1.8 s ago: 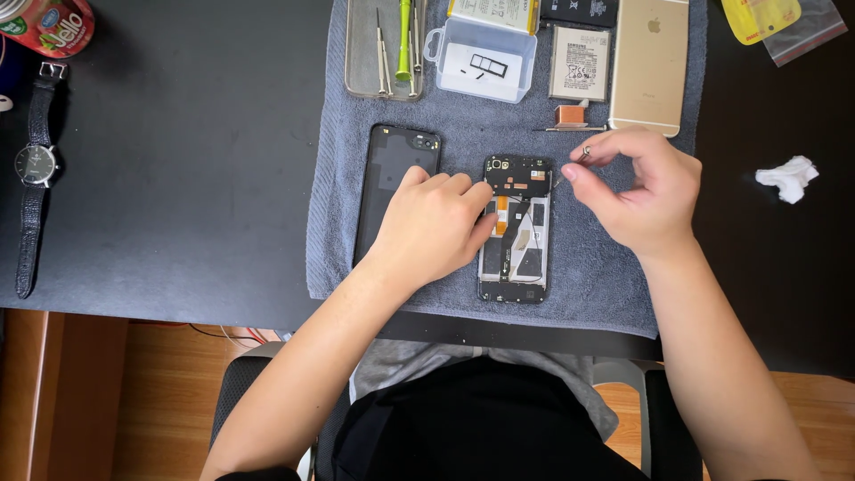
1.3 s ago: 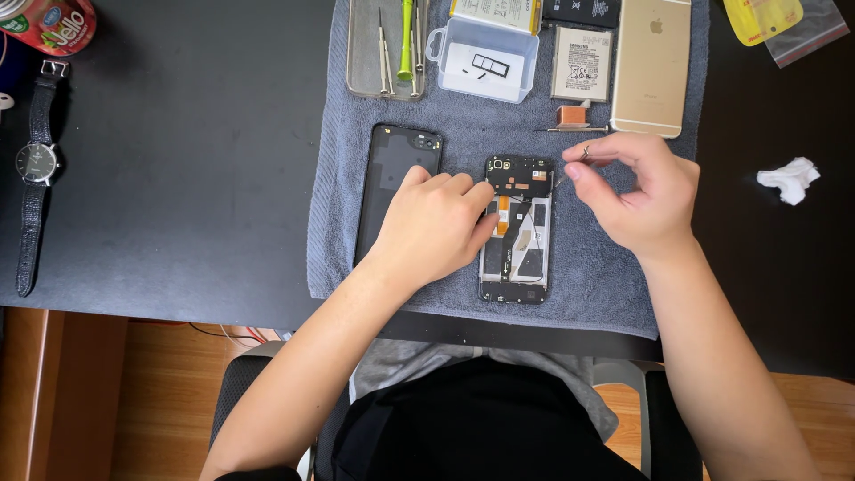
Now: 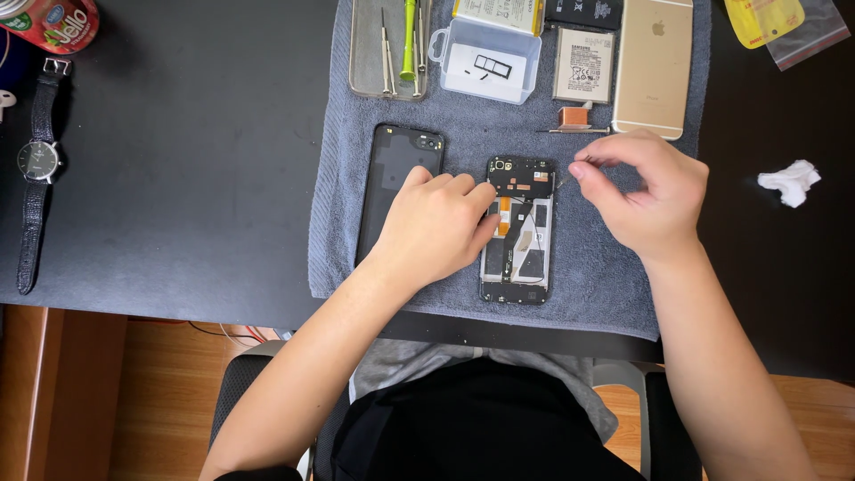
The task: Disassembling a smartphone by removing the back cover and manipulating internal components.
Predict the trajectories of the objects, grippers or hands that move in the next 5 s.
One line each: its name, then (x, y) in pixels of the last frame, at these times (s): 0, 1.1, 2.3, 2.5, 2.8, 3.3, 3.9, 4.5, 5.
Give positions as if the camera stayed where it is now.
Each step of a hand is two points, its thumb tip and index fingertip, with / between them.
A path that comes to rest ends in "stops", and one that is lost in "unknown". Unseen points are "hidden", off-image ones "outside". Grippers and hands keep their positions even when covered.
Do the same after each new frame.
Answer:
small silver precision screwdriver: (572, 171) (576, 169) (577, 167) (595, 156) (603, 151) (609, 147) stops
left hand: (495, 213)/(471, 214) (495, 212)/(471, 215) (496, 212)/(472, 215) (501, 209)/(495, 209) (542, 191)/(546, 198) (560, 187)/(558, 198) (559, 186)/(563, 204) (563, 183)/(563, 202) (571, 189)/(571, 209)
right hand: (575, 157)/(589, 156) (579, 163)/(590, 151) (588, 158)/(593, 145) (608, 146)/(618, 131) (615, 141)/(628, 123) (622, 137)/(637, 117) stops

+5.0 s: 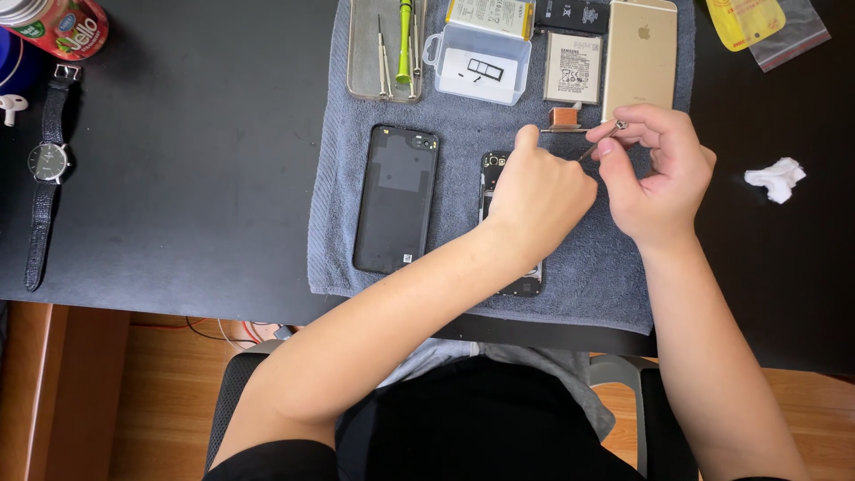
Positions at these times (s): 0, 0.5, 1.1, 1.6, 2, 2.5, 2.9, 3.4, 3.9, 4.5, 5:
small silver precision screwdriver: (598, 144) (600, 144) (598, 143) (600, 144) (600, 144) (601, 144) (579, 157) (568, 166) (573, 172) (560, 172) (560, 173)
left hand: (564, 188)/(564, 207) (556, 183)/(560, 203) (564, 184)/(564, 202) (561, 181)/(560, 197) (563, 181)/(560, 198) (551, 185)/(555, 189) (515, 185)/(525, 171) (504, 194)/(512, 165) stops
right hand: (608, 136)/(621, 118) (609, 137)/(622, 118) (609, 136)/(620, 117) (609, 136)/(622, 117) (607, 136)/(620, 117) (611, 136)/(621, 116) (582, 155)/(575, 148) (573, 168)/(557, 155) (590, 150)/(591, 133) (571, 151)/(571, 141) (574, 150)/(573, 144)

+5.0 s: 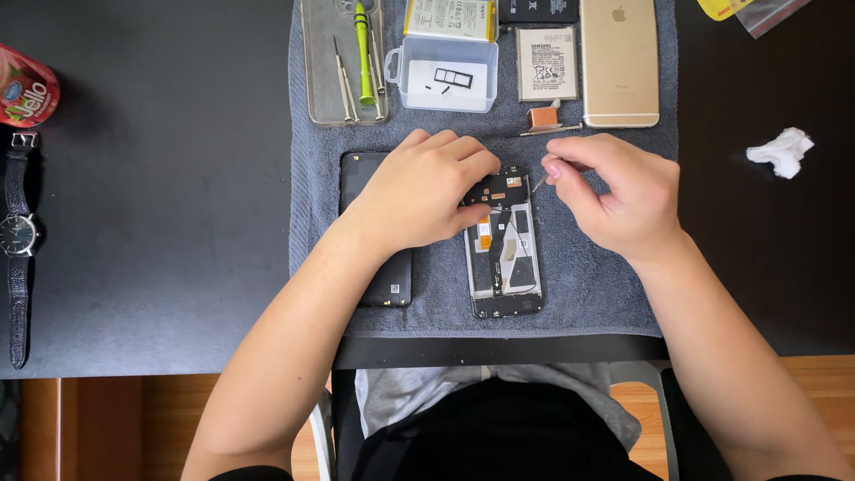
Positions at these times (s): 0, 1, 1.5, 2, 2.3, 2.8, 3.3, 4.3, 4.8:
small silver precision screwdriver: (542, 182) (541, 181) (540, 181) (540, 179) (543, 178) (566, 157) (571, 158) (579, 152) (582, 151)
left hand: (483, 212)/(488, 174) (482, 212)/(488, 173) (483, 212)/(489, 175) (484, 211)/(488, 175) (486, 212)/(489, 178) (510, 201)/(514, 195) (535, 191)/(537, 194) (534, 189)/(538, 205) (528, 188)/(535, 203)
right hand: (554, 156)/(552, 150) (544, 159)/(554, 159) (545, 159)/(556, 154) (548, 161)/(553, 152) (552, 156)/(554, 147) (574, 149)/(564, 138) (583, 144)/(569, 132) (592, 141)/(581, 123) (593, 140)/(583, 121)

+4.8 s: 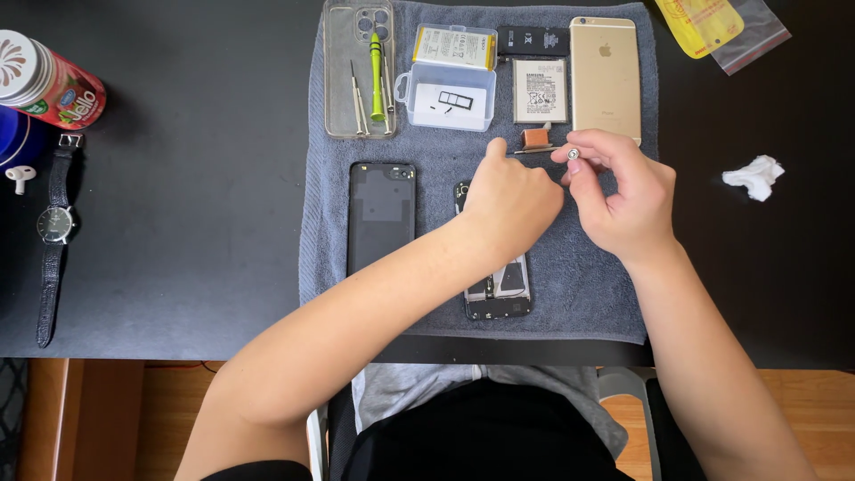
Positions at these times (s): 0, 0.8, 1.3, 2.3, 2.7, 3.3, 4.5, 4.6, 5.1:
small silver precision screwdriver: (568, 166) (567, 168) (568, 167) (558, 169) (552, 168) (530, 190) (519, 202) (521, 200) (523, 195)
left hand: (522, 200)/(529, 215) (513, 209)/(521, 216) (495, 181)/(516, 173) (464, 173)/(463, 151) (469, 229)/(461, 184) (489, 219)/(473, 186) stops
right hand: (578, 156)/(568, 140) (577, 157)/(568, 140) (576, 158)/(569, 142) (568, 157)/(552, 151) (562, 153)/(558, 148) (540, 177)/(545, 169) (526, 186)/(531, 184) stops

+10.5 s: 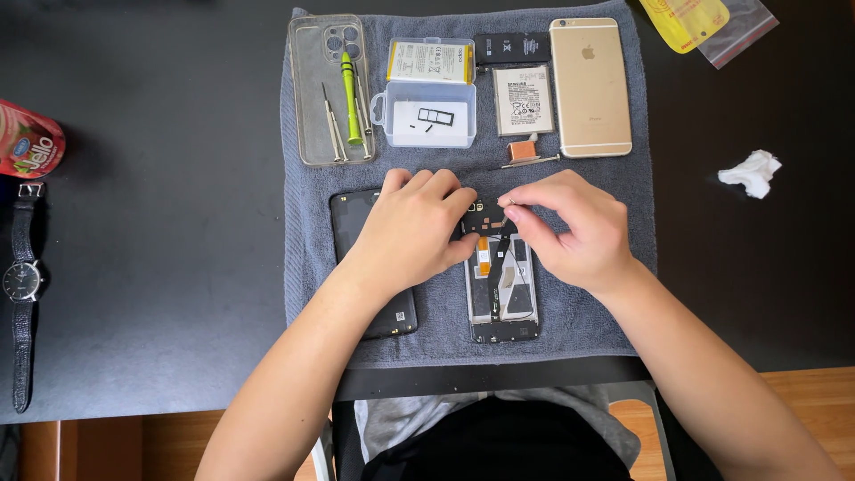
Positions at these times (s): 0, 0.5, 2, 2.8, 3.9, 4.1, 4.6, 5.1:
right hand: (509, 202)/(509, 194) (507, 203)/(511, 192) (511, 201)/(510, 195) (511, 204)/(510, 190) (518, 204)/(518, 214) (503, 201)/(514, 213) (507, 206)/(532, 218) (508, 202)/(516, 221)

